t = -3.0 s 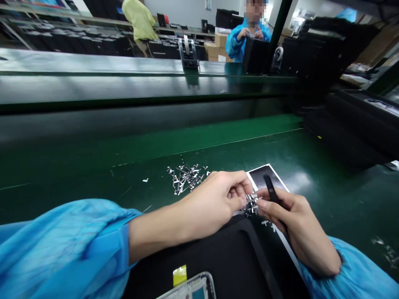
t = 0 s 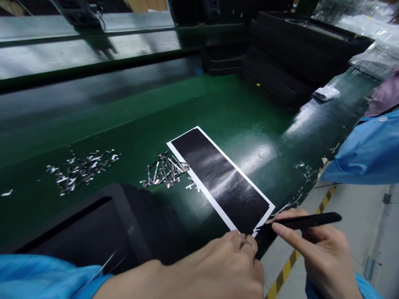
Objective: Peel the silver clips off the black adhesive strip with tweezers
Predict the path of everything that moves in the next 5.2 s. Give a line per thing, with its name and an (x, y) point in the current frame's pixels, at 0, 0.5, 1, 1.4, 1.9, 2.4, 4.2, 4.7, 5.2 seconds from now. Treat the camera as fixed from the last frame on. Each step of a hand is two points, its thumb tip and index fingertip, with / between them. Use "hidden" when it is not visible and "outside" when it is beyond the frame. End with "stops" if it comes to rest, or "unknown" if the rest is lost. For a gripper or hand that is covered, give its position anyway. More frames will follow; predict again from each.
black tweezers: (302, 222) (300, 224) (318, 220) (345, 226) (329, 220) (325, 216) hidden hidden (293, 243)
small silver clip: hidden hidden hidden (259, 224) (258, 223) (258, 222) hidden (226, 209) (238, 246)
right hand: (274, 228)/(273, 226) (272, 227)/(270, 226) (295, 219)/(291, 219) (308, 223)/(311, 219) (298, 218)/(299, 214) (294, 213)/(293, 211) unknown

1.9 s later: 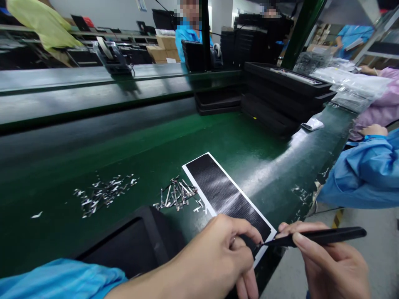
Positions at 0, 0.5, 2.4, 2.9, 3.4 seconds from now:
black tweezers: (318, 238) (314, 234) hidden hidden (285, 252)
small silver clip: (260, 244) (260, 243) hidden (235, 223) (243, 258)
left hand: (243, 265)/(266, 250) (241, 266)/(264, 249) (232, 280)/(263, 273) (248, 234)/(246, 241) (250, 268)/(240, 294)

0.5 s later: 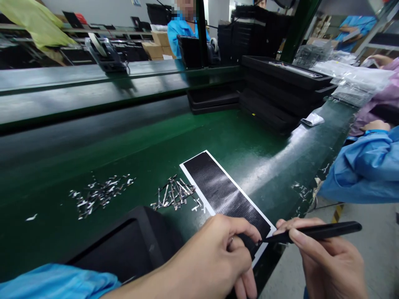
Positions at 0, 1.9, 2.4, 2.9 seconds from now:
black tweezers: (315, 233) hidden hidden (284, 253)
small silver clip: (259, 242) hidden (231, 224) (241, 259)
left hand: (240, 266)/(264, 247) (230, 281)/(262, 274) (245, 236)/(243, 242) (248, 269)/(238, 296)

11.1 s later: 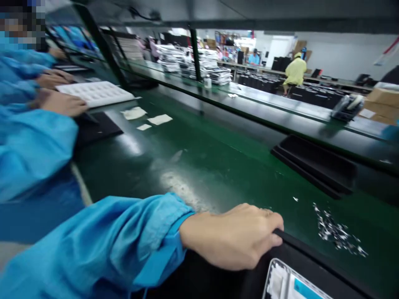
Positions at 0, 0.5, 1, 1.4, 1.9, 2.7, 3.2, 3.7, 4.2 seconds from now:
black tray with phone frame: (299, 278) (265, 216) (242, 176) hidden hidden hidden hidden hidden hidden

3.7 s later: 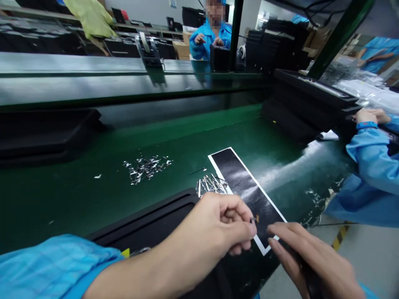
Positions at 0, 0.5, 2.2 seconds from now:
black tweezers: (283, 220) (335, 257) (320, 243)
small silver clip: (255, 220) hidden (269, 243)
left hand: (260, 239)/(254, 241) (277, 257)/(277, 267) (254, 246)/(263, 253)

